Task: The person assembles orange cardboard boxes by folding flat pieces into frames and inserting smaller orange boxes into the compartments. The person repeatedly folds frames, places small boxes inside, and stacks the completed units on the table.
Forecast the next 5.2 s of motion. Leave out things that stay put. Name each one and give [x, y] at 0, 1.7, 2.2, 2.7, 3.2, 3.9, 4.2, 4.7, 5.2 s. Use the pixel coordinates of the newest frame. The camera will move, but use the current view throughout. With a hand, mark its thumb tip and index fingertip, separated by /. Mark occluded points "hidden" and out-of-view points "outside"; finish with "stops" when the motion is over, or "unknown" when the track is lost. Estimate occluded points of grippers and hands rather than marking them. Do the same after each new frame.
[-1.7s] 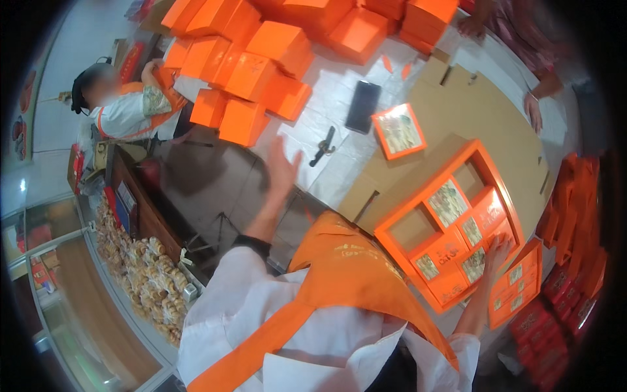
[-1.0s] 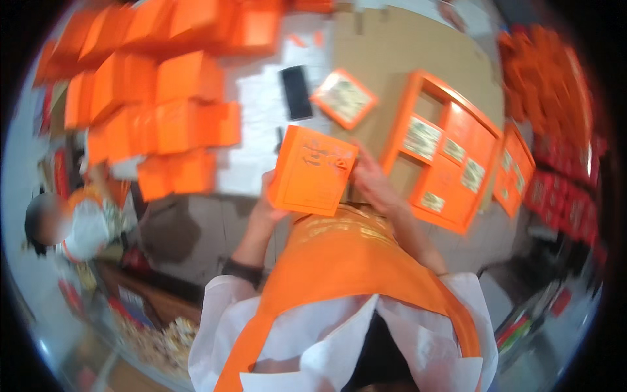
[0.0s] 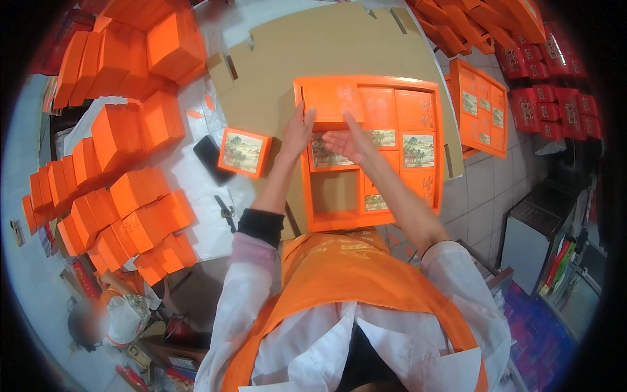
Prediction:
small orange box with calligraphy: [150, 268] [150, 268] [150, 268] [144, 268] [166, 283] [342, 190] [344, 173] [331, 167] [467, 110]
left hand: [314, 109]/[303, 103] [308, 130]/[305, 106] [277, 183]/[263, 169] [167, 263]/[146, 267] [168, 294]/[170, 271] [319, 218]/[311, 192] [324, 212]/[315, 185] [313, 207]/[313, 190] [300, 179]/[288, 175]
right hand: [346, 112]/[335, 124] [351, 127]/[362, 110] [363, 121]/[365, 107] [269, 186]/[265, 179] [209, 251]/[204, 232] [348, 208]/[345, 207] [349, 194]/[346, 193] [341, 199]/[349, 209] [398, 183]/[411, 171]

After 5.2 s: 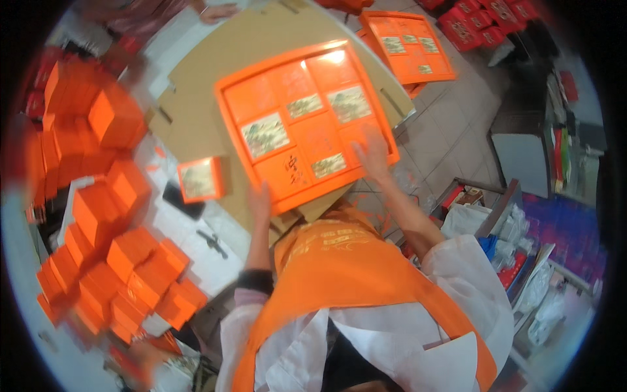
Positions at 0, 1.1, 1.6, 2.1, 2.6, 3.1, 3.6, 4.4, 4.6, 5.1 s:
orange cardboard tray with boxes: [306, 122] [439, 56] [415, 44] [417, 49] stops
small orange box with landscape picture: [200, 180] [200, 180] [200, 180] [200, 180] [191, 194] [191, 250] [193, 255] stops
foldable orange and brown cardboard tray: [230, 54] [230, 54] [230, 54] [230, 54] [230, 54] [257, 127] [274, 113] [267, 129] [298, 129] [291, 123]
left hand: [265, 183]/[255, 184] [405, 63]/[391, 54] [382, 46]/[375, 38] [285, 165]/[260, 164] [206, 166]/[180, 186] [198, 242]/[178, 251] [224, 214]/[217, 218] [229, 264]/[224, 256] [240, 246]/[236, 241] [277, 184]/[251, 188]
right hand: [352, 144]/[360, 127] [477, 110]/[472, 109] [450, 93]/[451, 94] [388, 76]/[384, 71] [333, 112]/[330, 109] [369, 106]/[369, 99] [385, 85]/[386, 79] [372, 69]/[370, 66] [375, 78]/[376, 74] [349, 110]/[345, 88]

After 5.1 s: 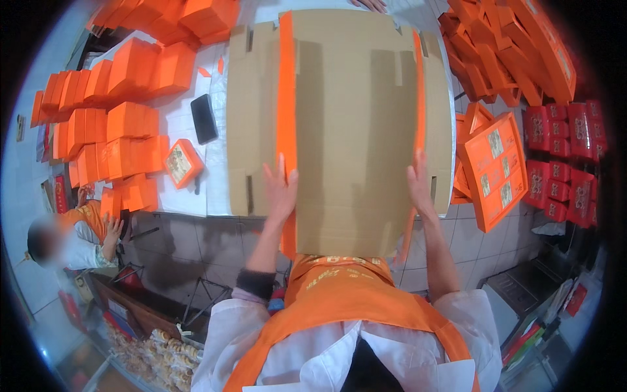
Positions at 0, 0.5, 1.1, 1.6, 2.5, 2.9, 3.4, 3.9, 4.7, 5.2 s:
foldable orange and brown cardboard tray: [353, 137] [353, 145] [343, 161] [350, 158] [351, 152] [353, 153] [360, 146] [348, 139] [350, 130] [354, 151]
left hand: [298, 173]/[274, 157] [288, 162]/[269, 148] [256, 211]/[272, 200] [274, 214]/[275, 200] [350, 212]/[378, 216] [349, 210]/[376, 212] [361, 217]/[379, 216] [344, 164]/[341, 156] [302, 217]/[300, 205] [287, 185]/[281, 172]
right hand: [405, 169]/[418, 150] [419, 172]/[442, 156] [419, 206]/[417, 188] [434, 226]/[419, 212] [397, 216]/[398, 205] [421, 245]/[422, 243] [399, 236]/[407, 222] [397, 216]/[393, 198] [410, 207]/[411, 197] [413, 160]/[413, 145]

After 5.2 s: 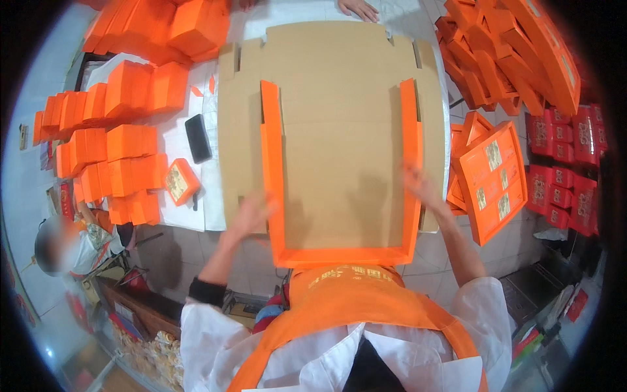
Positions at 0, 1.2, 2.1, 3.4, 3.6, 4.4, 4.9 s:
small orange box with landscape picture: [180, 182] [180, 182] [180, 182] [182, 181] [182, 177] [315, 127] [280, 117]
foldable orange and brown cardboard tray: [341, 171] [333, 183] [334, 191] [290, 132] [290, 132] [327, 125] [324, 112]
left hand: [275, 206]/[270, 193] [267, 126]/[258, 121] [289, 145]/[292, 124] [200, 179]/[172, 183] [197, 182]/[170, 174] [288, 198]/[291, 195] [96, 179]/[85, 175]
right hand: [402, 180]/[403, 163] [430, 114]/[415, 115] [389, 140]/[382, 121] [326, 182]/[324, 175] [236, 192]/[245, 177] [322, 112]/[323, 100] [221, 84]/[229, 75]

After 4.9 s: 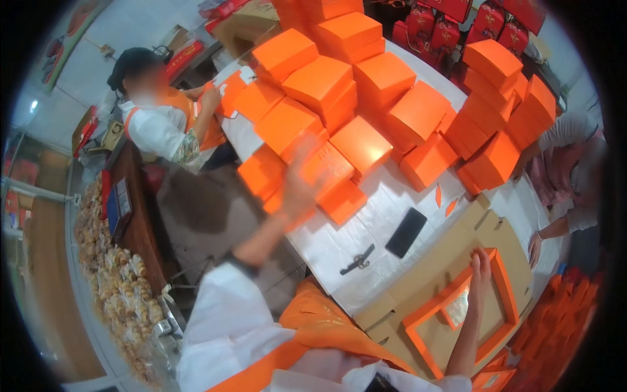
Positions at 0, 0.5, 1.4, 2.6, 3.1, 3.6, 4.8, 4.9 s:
small orange box with calligraphy: [318, 82] [318, 86] [395, 207] [484, 336] [502, 302] stops
small orange box with calligraphy: [284, 53] [297, 61] [336, 151] [436, 342] [438, 333] [457, 336] [462, 337] [463, 338]
small orange box with calligraphy: [272, 74] [280, 81] [316, 130] [444, 332] [441, 342] [468, 327] [437, 321] [437, 322]
left hand: [329, 170]/[314, 139] [263, 45]/[277, 57] [290, 126]/[305, 126] [436, 338]/[436, 313] [437, 332]/[433, 313] [454, 343]/[467, 315] [421, 324]/[425, 300] [422, 325]/[424, 301]
right hand: [476, 257]/[477, 248] [360, 87]/[363, 100] [415, 219]/[425, 205] [465, 346]/[484, 333] [486, 302]/[494, 295] [475, 344]/[470, 333] [459, 336]/[481, 334] [456, 332]/[479, 326]

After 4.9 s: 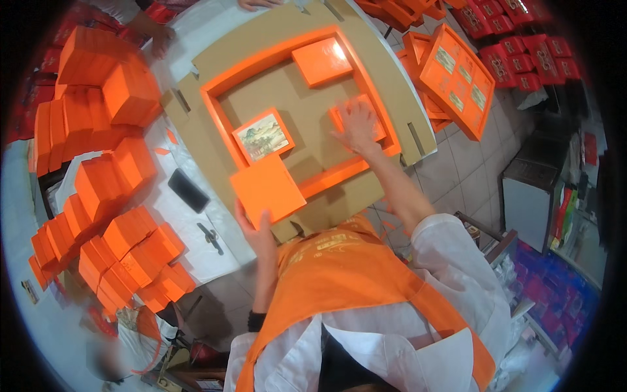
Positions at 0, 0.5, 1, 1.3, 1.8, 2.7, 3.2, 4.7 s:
small orange box with calligraphy: [357, 121] [355, 124] [342, 130] [362, 136] stops
small orange box with calligraphy: [267, 191] [266, 191] [269, 188] [260, 173] [263, 133] [242, 97] stops
small orange box with calligraphy: hidden hidden hidden hidden hidden [91, 261] [91, 261] [289, 191]
left hand: [264, 211]/[239, 200] [263, 212]/[240, 200] [265, 210]/[241, 198] [259, 195]/[233, 184] [292, 169]/[301, 156] [279, 168]/[261, 149] [121, 256]/[102, 268] [247, 222]/[250, 209]
right hand: [334, 135]/[341, 101] [337, 144]/[330, 112] [344, 154]/[320, 138] [332, 140]/[324, 115] [315, 110]/[290, 115] [264, 97]/[266, 92] [319, 102]/[319, 99] [305, 197]/[306, 193]

